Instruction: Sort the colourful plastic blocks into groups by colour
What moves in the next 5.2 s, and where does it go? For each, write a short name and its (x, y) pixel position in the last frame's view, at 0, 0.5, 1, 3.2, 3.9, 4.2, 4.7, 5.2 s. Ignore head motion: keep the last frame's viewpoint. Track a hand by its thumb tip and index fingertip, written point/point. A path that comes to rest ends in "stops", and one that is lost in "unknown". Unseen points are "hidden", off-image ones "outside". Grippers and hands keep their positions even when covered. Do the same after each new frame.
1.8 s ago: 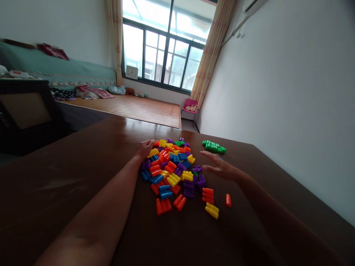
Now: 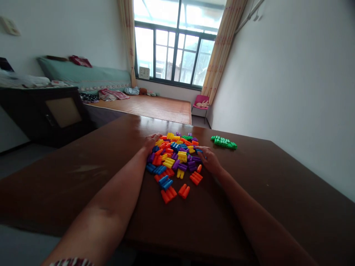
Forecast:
yellow plastic block: (183, 156) (183, 155) (184, 155) hidden (217, 150) (220, 150) stops
yellow plastic block: hidden hidden hidden (181, 159) (181, 159) (182, 160) (182, 161) (202, 156)
right hand: (198, 153)/(194, 148) (185, 155)/(182, 151) (184, 155)/(182, 152) unknown

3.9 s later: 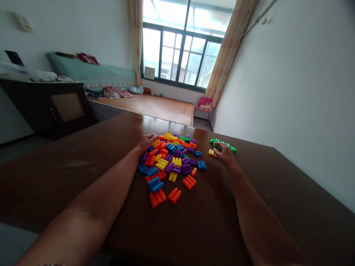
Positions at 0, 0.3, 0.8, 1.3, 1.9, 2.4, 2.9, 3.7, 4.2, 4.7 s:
yellow plastic block: (177, 161) (177, 162) (177, 163) (199, 159) (219, 155) stops
yellow three-peg block: hidden hidden hidden (178, 165) (178, 165) (178, 165) (178, 165) (187, 155) (227, 158) (227, 157)
right hand: (211, 150)/(211, 146) (176, 167)/(174, 159) (176, 168)/(175, 161) (211, 153)/(211, 146) (221, 157)/(218, 153) (217, 158)/(216, 151) unknown

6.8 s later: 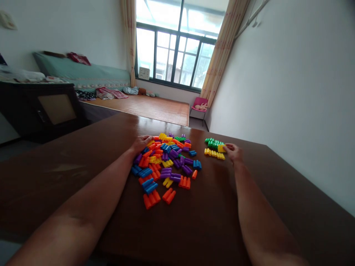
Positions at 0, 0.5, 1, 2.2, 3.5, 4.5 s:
yellow three-peg block: (221, 149) (228, 158) stops
yellow plastic block: hidden hidden hidden (191, 142) (231, 149) (230, 154)
left hand: (154, 138)/(155, 139) (154, 139)/(154, 139) (140, 133)/(142, 131) (143, 140)/(146, 138) (143, 142)/(145, 142) (143, 142)/(144, 141)
right hand: (221, 146)/(223, 145) (230, 154)/(230, 155) (234, 150)/(234, 149) (196, 140)/(195, 141) (230, 152)/(235, 148) (229, 155)/(233, 153)

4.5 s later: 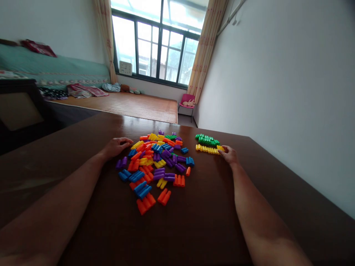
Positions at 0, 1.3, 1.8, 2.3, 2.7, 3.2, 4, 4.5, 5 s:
yellow two-peg block: (153, 137) hidden (196, 141) (201, 153) (200, 153) hidden hidden (200, 154) (200, 154)
yellow two-peg block: hidden hidden (161, 139) (161, 139) (161, 139) (161, 139) (173, 147) (188, 140) (199, 146)
right hand: (219, 150)/(222, 147) (155, 140)/(148, 138) (195, 141)/(198, 141) (202, 152)/(207, 153) (202, 156)/(206, 157) (173, 146)/(173, 145) (173, 148)/(173, 144) (189, 145)/(190, 140) (201, 147)/(198, 143)

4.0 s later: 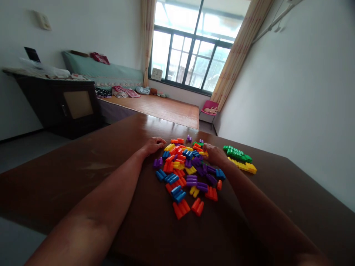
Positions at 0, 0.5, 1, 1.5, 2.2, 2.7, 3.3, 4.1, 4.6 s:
yellow two-peg block: (204, 154) (220, 149) (228, 158) stops
left hand: (164, 145)/(166, 144) (165, 145)/(165, 144) (165, 145)/(165, 144) (165, 145)/(166, 144) (165, 146)/(166, 145) (165, 146)/(166, 145) (183, 159)/(182, 158) (186, 157)/(189, 156) unknown
right hand: (203, 155)/(204, 151) (220, 155)/(221, 150) (230, 159)/(228, 154) (231, 161)/(226, 156) (192, 166)/(187, 159) (193, 168)/(190, 163) (197, 168)/(193, 162) (203, 155)/(198, 156) (205, 153)/(202, 154)

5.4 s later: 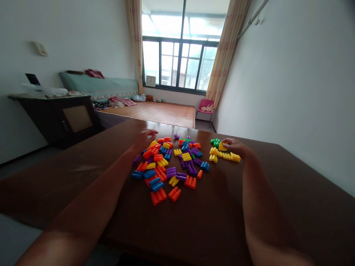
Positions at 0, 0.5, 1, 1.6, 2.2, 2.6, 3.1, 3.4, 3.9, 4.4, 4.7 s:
yellow plastic block: (222, 146) (214, 150) (213, 151) hidden hidden (214, 150) stops
yellow plastic block: hidden hidden hidden hidden (183, 145) (224, 141) (223, 152) stops
yellow plastic block: hidden hidden (151, 144) (158, 141) (168, 145) (169, 145) (171, 148) (172, 148) (180, 150) (231, 159) (223, 160)
left hand: (157, 136)/(159, 134) (155, 140)/(157, 139) (148, 141)/(151, 139) (159, 146)/(160, 139) (169, 149)/(171, 142) (169, 150)/(170, 141) (171, 152)/(173, 144) (171, 153)/(174, 145) (180, 155)/(180, 146) (171, 146)/(173, 142) (171, 146)/(172, 143)
right hand: (220, 146)/(219, 145) (214, 153)/(216, 154) (214, 157)/(213, 155) (192, 149)/(191, 148) (185, 148)/(185, 143) (224, 142)/(227, 142) (221, 150)/(226, 153) (226, 144)/(228, 148) (180, 153)/(180, 148) (229, 156)/(230, 156) (223, 159)/(228, 159)

